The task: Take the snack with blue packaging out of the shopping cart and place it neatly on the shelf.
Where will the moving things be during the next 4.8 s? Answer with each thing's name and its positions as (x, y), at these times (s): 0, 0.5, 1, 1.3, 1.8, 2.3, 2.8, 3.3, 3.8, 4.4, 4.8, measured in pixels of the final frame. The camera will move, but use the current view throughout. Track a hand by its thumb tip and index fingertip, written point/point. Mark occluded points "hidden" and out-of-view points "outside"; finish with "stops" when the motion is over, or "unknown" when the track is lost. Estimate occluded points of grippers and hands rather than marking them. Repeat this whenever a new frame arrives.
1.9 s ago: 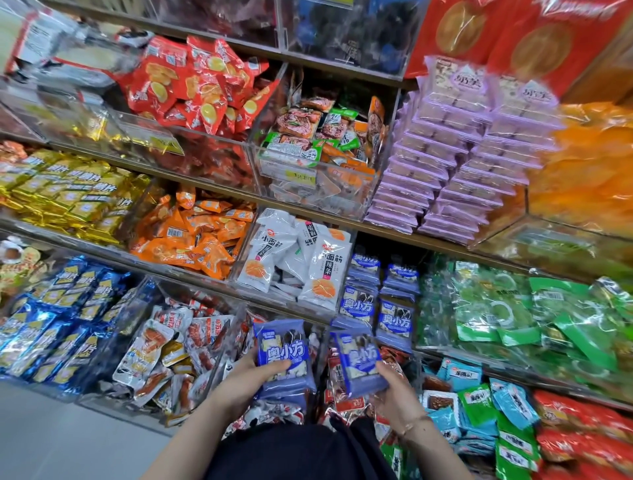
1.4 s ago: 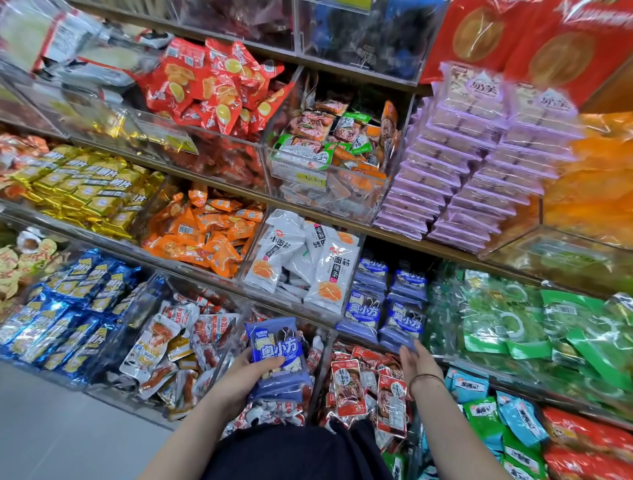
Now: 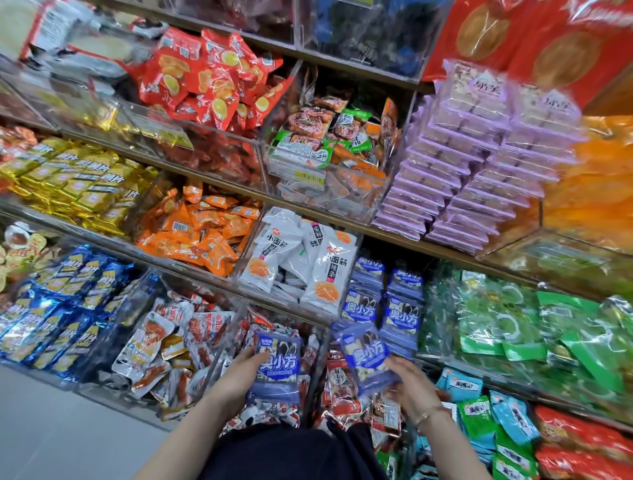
blue snack packet: (364, 354) (379, 265) (372, 267) stops
blue snack packet: (277, 360) (273, 357) (273, 353) (277, 351) (357, 327) (407, 280) stops
left hand: (269, 351)/(260, 344) (266, 355)/(265, 347) (268, 351)/(266, 343) (271, 349)/(267, 337) (349, 312)/(346, 306) (342, 297)/(332, 273) stops
right hand: (381, 361)/(379, 364) (388, 270)/(385, 273) (382, 275)/(385, 272) (379, 283)/(388, 273) (358, 348)/(363, 348) (414, 287)/(414, 289) (387, 295)/(385, 286) (360, 285)/(352, 282) (363, 285)/(354, 281) (382, 283)/(375, 290) (387, 297)/(389, 294)

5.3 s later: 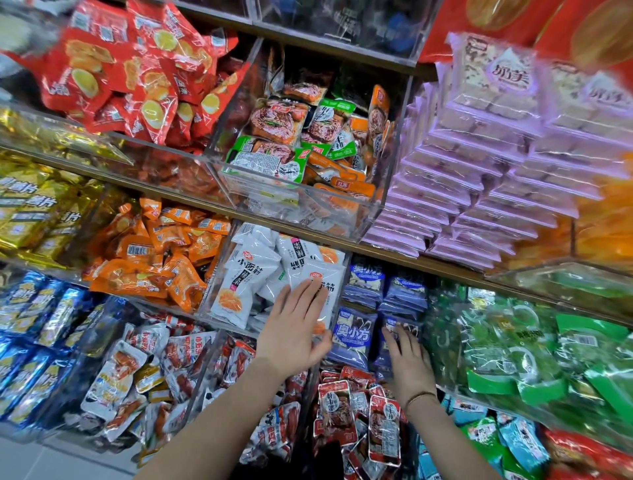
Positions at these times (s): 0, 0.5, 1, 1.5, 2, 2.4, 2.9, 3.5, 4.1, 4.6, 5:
left hand: (327, 329)/(320, 296) (328, 328)/(320, 295) (328, 330)/(321, 295) (334, 342)/(326, 301) outside outside outside outside outside outside outside
right hand: (390, 373)/(387, 323) (371, 363)/(381, 334) (345, 364)/(341, 345) (394, 443)/(390, 433) outside outside outside outside outside outside outside

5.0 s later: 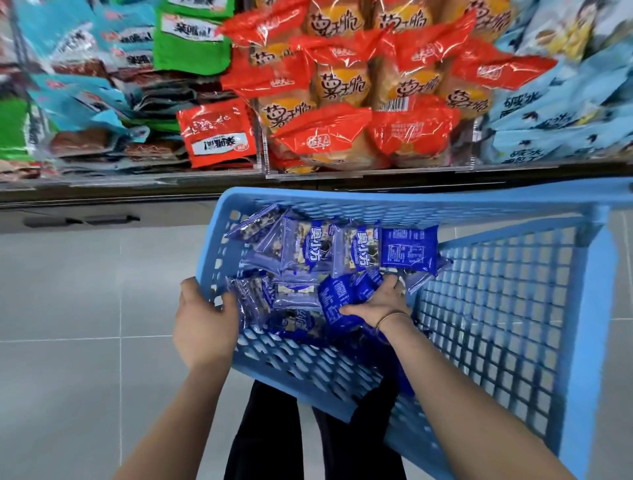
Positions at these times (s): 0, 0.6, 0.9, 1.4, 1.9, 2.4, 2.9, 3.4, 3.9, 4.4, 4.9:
stack of blue snack packets: (344, 295) (352, 311) (380, 324) (333, 311) (334, 324) (363, 369) (330, 338) (363, 342) (269, 328) (249, 332) outside
blue snack packet: hidden hidden hidden (376, 296) (401, 303) (376, 292) (389, 329) (374, 319) (262, 308) (239, 313) (113, 424)
blue snack packet: hidden hidden hidden hidden hidden hidden hidden hidden (393, 336) (389, 334) (449, 348)
left hand: (222, 290)/(206, 294) (226, 290)/(204, 285) (309, 300)/(293, 278) (352, 300)/(352, 283) (341, 302)/(346, 289) (366, 321)/(361, 300) (324, 294)/(322, 275) (367, 333)/(352, 301) (261, 327)/(266, 297) (245, 333)/(251, 304) (109, 477)/(146, 398)
right hand: (338, 311)/(384, 282) (345, 311)/(394, 287) (378, 332)/(410, 313) (367, 354)/(383, 292) (399, 331)/(423, 292) (364, 319)/(393, 293) (371, 365)/(378, 325) (366, 334)/(367, 310) (401, 339)/(407, 316) (404, 340)/(406, 321) (448, 360)/(442, 356)

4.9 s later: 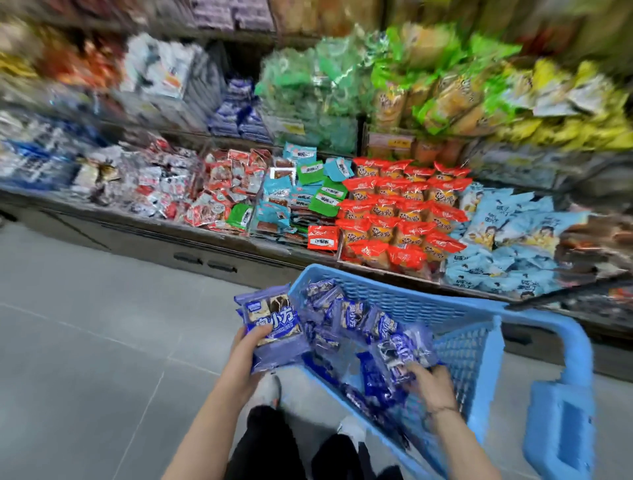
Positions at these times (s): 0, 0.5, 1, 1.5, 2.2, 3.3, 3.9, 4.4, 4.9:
stack of blue snack packets: (276, 333) (201, 292) (95, 272) (98, 212) (149, 122) (168, 96) (174, 94) stops
blue snack packet: (271, 321) (185, 279) (66, 255) (73, 193) (131, 99) (150, 68) (165, 69) (249, 75) (257, 73)
blue snack packet: (405, 354) (325, 315) (214, 271) (205, 192) (224, 131) (228, 77) (217, 63) stops
left hand: (272, 330)/(276, 323) (182, 288)/(199, 280) (61, 261)/(92, 256) (68, 198)/(95, 201) (120, 94)/(137, 107) (133, 56)/(157, 83) (154, 75)/(156, 76) (153, 71)/(161, 78) (150, 67)/(161, 78)
right hand: (406, 368)/(404, 366) (337, 315)/(328, 308) (225, 273)/(215, 270) (200, 210)/(195, 200) (233, 137)/(225, 135) (222, 71)/(236, 74) (172, 72)/(175, 87) (252, 82)/(253, 86) (255, 83)/(255, 84)

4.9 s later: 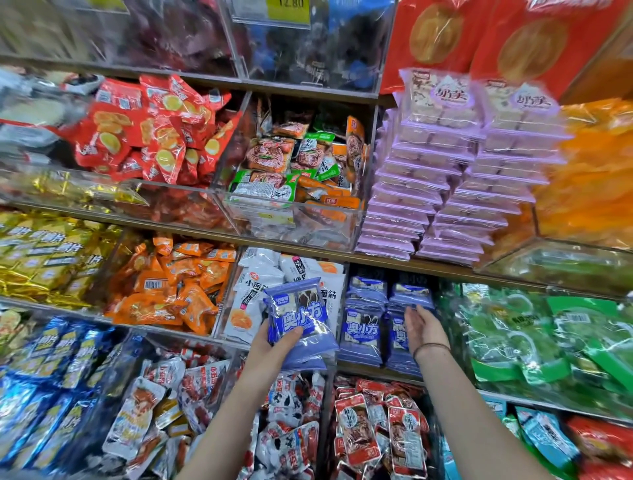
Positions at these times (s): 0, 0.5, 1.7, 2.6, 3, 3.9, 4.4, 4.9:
stack of blue snack packets: (300, 323) (298, 327) (302, 326) (410, 334) stops
left hand: (303, 329)/(293, 314) (301, 323)/(295, 312) (287, 314)/(274, 311) (341, 342)/(325, 315) (343, 338)/(326, 316) (342, 342)/(326, 314) (350, 451)/(345, 444) outside
right hand: (412, 306)/(409, 304) (312, 330)/(319, 322) (354, 335)/(351, 326) (418, 370)/(418, 369) (395, 388)/(418, 378) (393, 370)/(395, 316) (440, 467)/(435, 463) outside

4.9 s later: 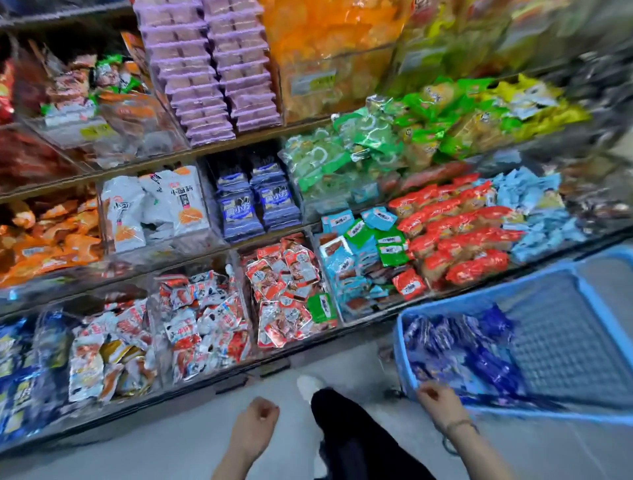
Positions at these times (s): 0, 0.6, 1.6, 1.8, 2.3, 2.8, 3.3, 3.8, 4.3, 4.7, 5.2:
blue snack packet: hidden hidden (496, 393) (498, 387) (473, 343) (402, 345) (405, 345) (433, 350) (429, 347) (409, 356) (411, 355)
blue snack packet: hidden hidden (454, 326) (454, 326) (454, 326) (437, 334) (446, 335) (450, 330) (445, 348) (414, 359) (416, 355)
blue snack packet: hidden hidden (441, 324) (441, 324) (441, 324) (441, 324) (441, 324) (441, 324) (441, 324) (438, 332) (454, 336)
left hand: (276, 406)/(274, 412) (366, 441)/(365, 440) (419, 385)/(413, 384) (423, 386)/(411, 382) (474, 347)/(465, 342) (408, 360)/(400, 346) (392, 337)/(396, 332) (424, 328)/(421, 333) (443, 345)/(428, 333) (410, 350)/(400, 343) (399, 341)/(399, 341)
right hand: (418, 399)/(415, 402) (521, 415)/(516, 419) (508, 396)/(499, 389) (510, 386)/(502, 379) (490, 342)/(481, 345) (444, 338)/(433, 316) (446, 332)/(446, 323) (463, 335)/(465, 332) (451, 346)/(460, 344) (439, 336)/(435, 351) (451, 339)/(451, 340)

